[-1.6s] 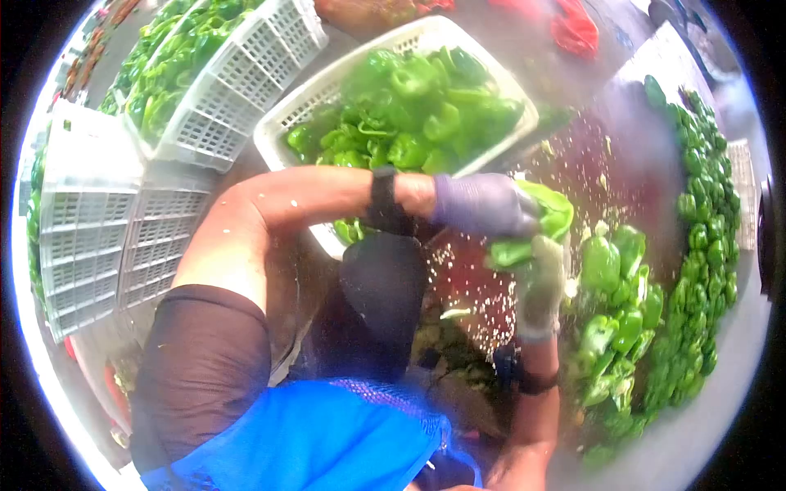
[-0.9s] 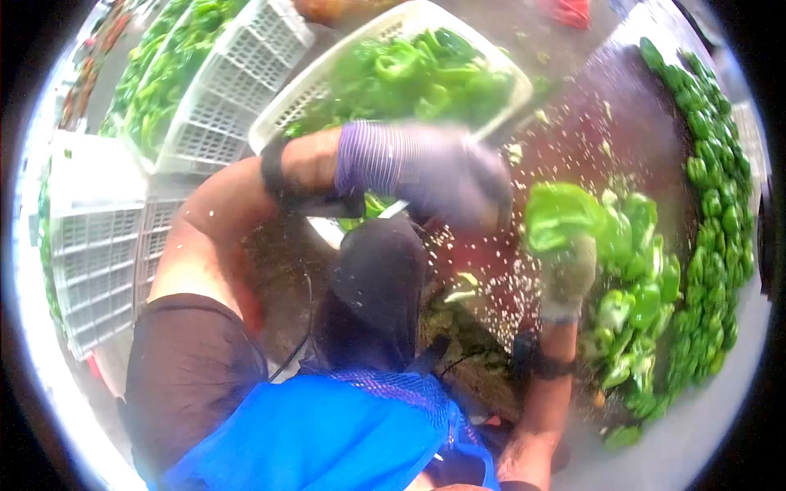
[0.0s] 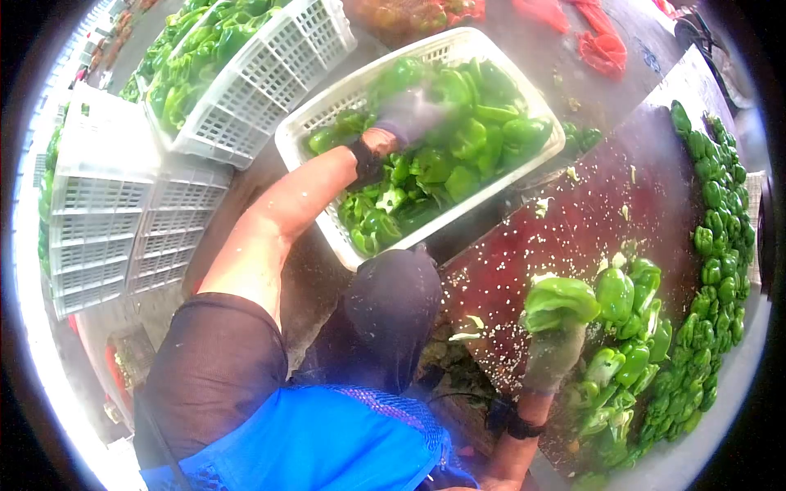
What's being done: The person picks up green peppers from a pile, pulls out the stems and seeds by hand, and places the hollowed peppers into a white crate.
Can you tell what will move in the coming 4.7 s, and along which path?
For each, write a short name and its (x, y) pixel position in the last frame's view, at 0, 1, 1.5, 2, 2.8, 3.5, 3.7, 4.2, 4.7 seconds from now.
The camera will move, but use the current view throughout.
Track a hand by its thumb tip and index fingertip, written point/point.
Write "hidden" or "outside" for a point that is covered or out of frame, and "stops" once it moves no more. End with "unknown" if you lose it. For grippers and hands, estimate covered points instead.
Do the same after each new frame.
green pepper half: (560, 303) (560, 280) (603, 302) (543, 169) hidden hidden hidden hidden hidden
green bell pepper: (614, 295) (614, 295) (614, 295) (614, 295) (614, 295) (614, 295) (614, 295) (614, 295) (626, 320)
left hand: (454, 108)/(435, 82) (539, 162)/(544, 159) (578, 298)/(642, 259) (525, 163)/(525, 145) (445, 75)/(443, 67) (470, 63)/(472, 48) (467, 61)/(466, 51) (613, 210)/(620, 201) (634, 310)/(651, 305)
right hand: (574, 317)/(570, 297) (580, 299)/(577, 280) (609, 326)/(630, 305) (597, 338)/(604, 308) (583, 373)/(582, 354) (567, 368)/(567, 352) (567, 367)/(571, 348) (579, 380)/(588, 361) (606, 367)/(601, 344)

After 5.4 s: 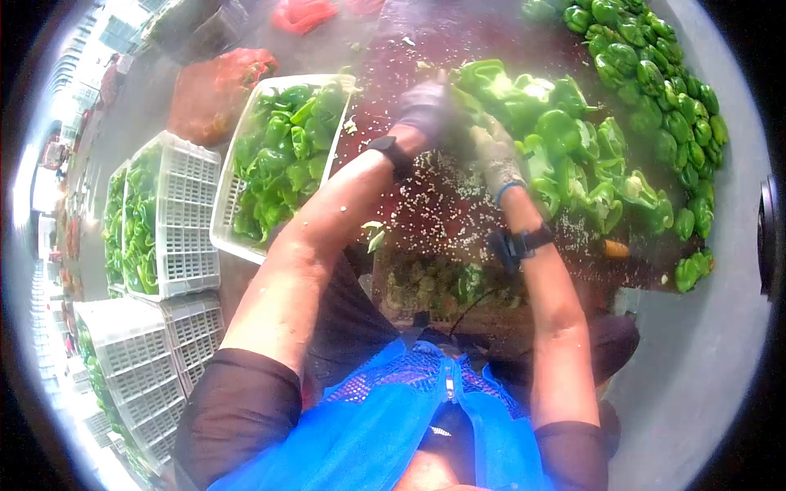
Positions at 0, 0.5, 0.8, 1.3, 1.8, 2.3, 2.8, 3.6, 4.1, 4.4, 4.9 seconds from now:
green bell pepper: (462, 117) (469, 117) (484, 166) (498, 214) (491, 210) (481, 205) (494, 207) (510, 200) (504, 211) (505, 206) (495, 198)
left hand: (471, 116)/(442, 77) (459, 120)/(440, 86) (476, 175)/(450, 105) (484, 240)/(465, 168) (473, 227)/(464, 168) (472, 213)/(474, 164) (452, 200)/(462, 168) (494, 200)/(494, 196) (472, 181)/(487, 191) (484, 219)/(493, 205) (487, 233)/(490, 223)
right hand: (476, 125)/(485, 116) (468, 107)/(464, 103) (489, 152)/(474, 152) (486, 226)/(486, 209) (477, 206)/(494, 193) (489, 202)/(488, 192) (507, 210)/(507, 192) (518, 215)/(531, 189) (514, 222)/(526, 196) (510, 217)/(518, 192) (501, 212)/(508, 191)

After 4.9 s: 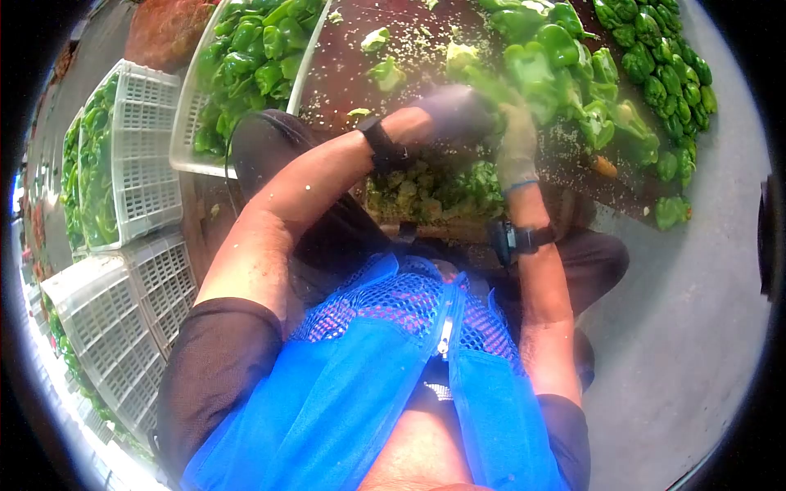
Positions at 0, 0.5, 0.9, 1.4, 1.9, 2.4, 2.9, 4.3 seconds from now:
green bell pepper: (494, 93) (492, 99) (492, 91) (486, 98) (496, 95) (486, 77) (507, 75) (521, 107)
left hand: (489, 124)/(489, 117) (477, 91)/(480, 93) (490, 96)/(488, 108) (471, 89)/(460, 77) (468, 101)/(466, 96) (482, 100)/(480, 92) (430, 31)/(438, 16) (498, 94)/(494, 84)
right hand: (503, 104)/(508, 89) (506, 103)/(507, 89) (499, 106)/(508, 86) (503, 104)/(509, 87) (494, 104)/(503, 82) (486, 99)/(509, 73) (526, 88)/(544, 68) (534, 91)/(528, 62)

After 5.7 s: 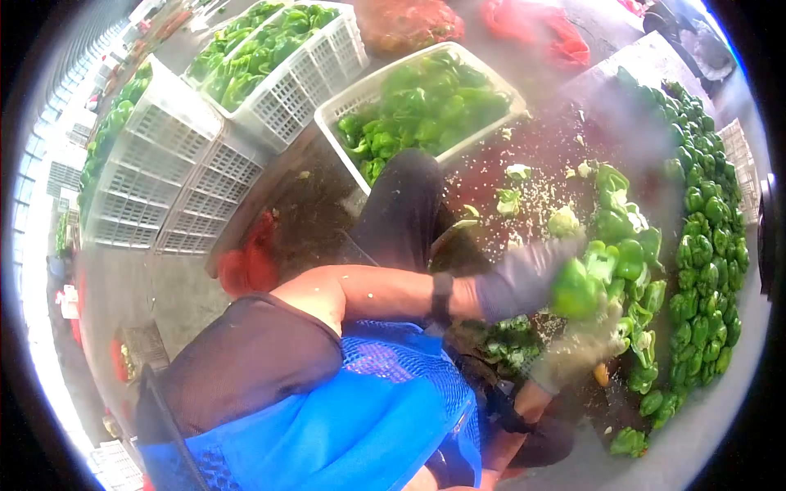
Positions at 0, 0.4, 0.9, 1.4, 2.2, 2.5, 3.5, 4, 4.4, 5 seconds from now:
green bell pepper: (575, 290) (479, 84) hidden hidden hidden hidden hidden hidden hidden hidden
small green pepper piece: hidden (587, 295) (587, 295) (587, 295) (587, 295) (587, 295) (583, 301) (581, 305) (583, 316) (583, 309)
left hand: (557, 290)/(575, 245) (471, 81)/(473, 87) (426, 49)/(419, 32) (447, 65)/(443, 58) (572, 211)/(588, 198) (575, 267)/(576, 259) (603, 268)/(601, 265) (588, 292)/(581, 300) (581, 301)/(578, 305) (583, 294)/(576, 290)
right hand: (622, 339)/(612, 299) (614, 339)/(599, 309) (607, 309)/(593, 286) (600, 289)/(584, 276) (580, 303)/(580, 290) (596, 322)/(598, 315) (614, 308)/(603, 293) (606, 324)/(587, 297) (612, 330)/(591, 313) (608, 329)/(592, 309)

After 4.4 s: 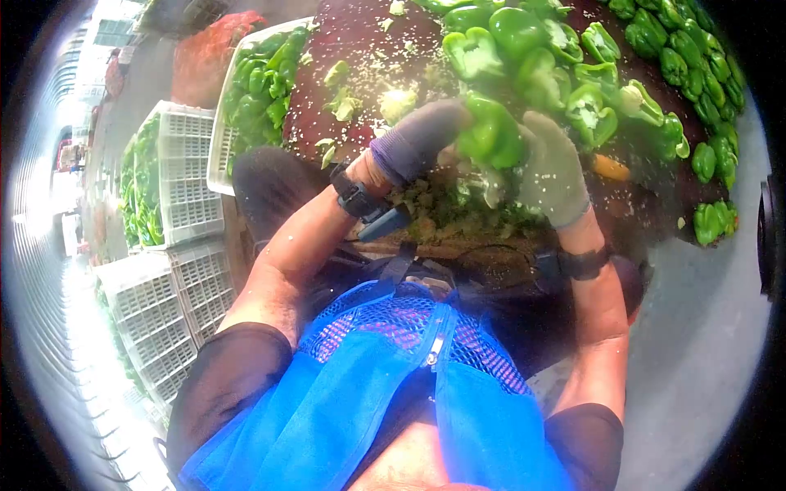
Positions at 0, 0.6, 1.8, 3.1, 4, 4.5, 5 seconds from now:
green pepper half: (474, 55) (474, 55) (469, 47) (483, 89) (514, 106) (505, 109) (532, 111)
small green pepper piece: (491, 131) (491, 123) (576, 118) (525, 88) (544, 95) (556, 114) (556, 120)
left hand: (464, 120)/(475, 125) (473, 109)/(474, 111) (479, 61)/(481, 53) (461, 109)/(444, 95) (501, 114)/(501, 109) (456, 83)/(455, 50) (511, 111)/(499, 106)
right hand: (535, 116)/(488, 121) (525, 120)/(490, 115) (600, 112)/(579, 101) (547, 84)/(527, 76) (566, 94)/(546, 86) (576, 109)/(562, 98) (572, 116)/(559, 105)

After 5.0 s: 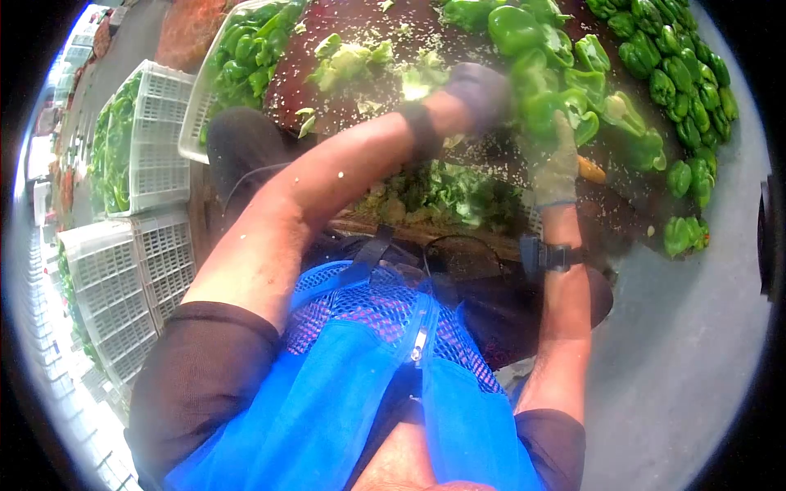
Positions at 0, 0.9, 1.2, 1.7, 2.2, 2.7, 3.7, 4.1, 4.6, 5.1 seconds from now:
green pepper half: (518, 104) (504, 100) (487, 105) (508, 109) (528, 92) (556, 91) (522, 119) (424, 89) (153, 117) (210, 100)
small green pepper piece: (542, 115) (533, 114) (536, 118) (533, 120) (553, 102) (559, 104) (573, 109) (500, 66) (224, 50) hidden
left hand: (498, 102)/(486, 96) (492, 101)/(483, 96) (469, 36)/(475, 28) (482, 114)/(487, 92) (493, 68)/(498, 66) (524, 106)/(555, 93) (494, 95)/(522, 100) (384, 37)/(429, 63) (136, 109)/(153, 102) (189, 92)/(202, 92)
right hand: (558, 112)/(546, 102) (545, 113)/(535, 107) (548, 113)/(539, 106) (536, 120)/(533, 111) (554, 105)/(549, 98) (596, 115)/(573, 99) (576, 115)/(580, 111) (502, 100)/(514, 77) (215, 36)/(219, 40) (239, 6)/(249, 7)

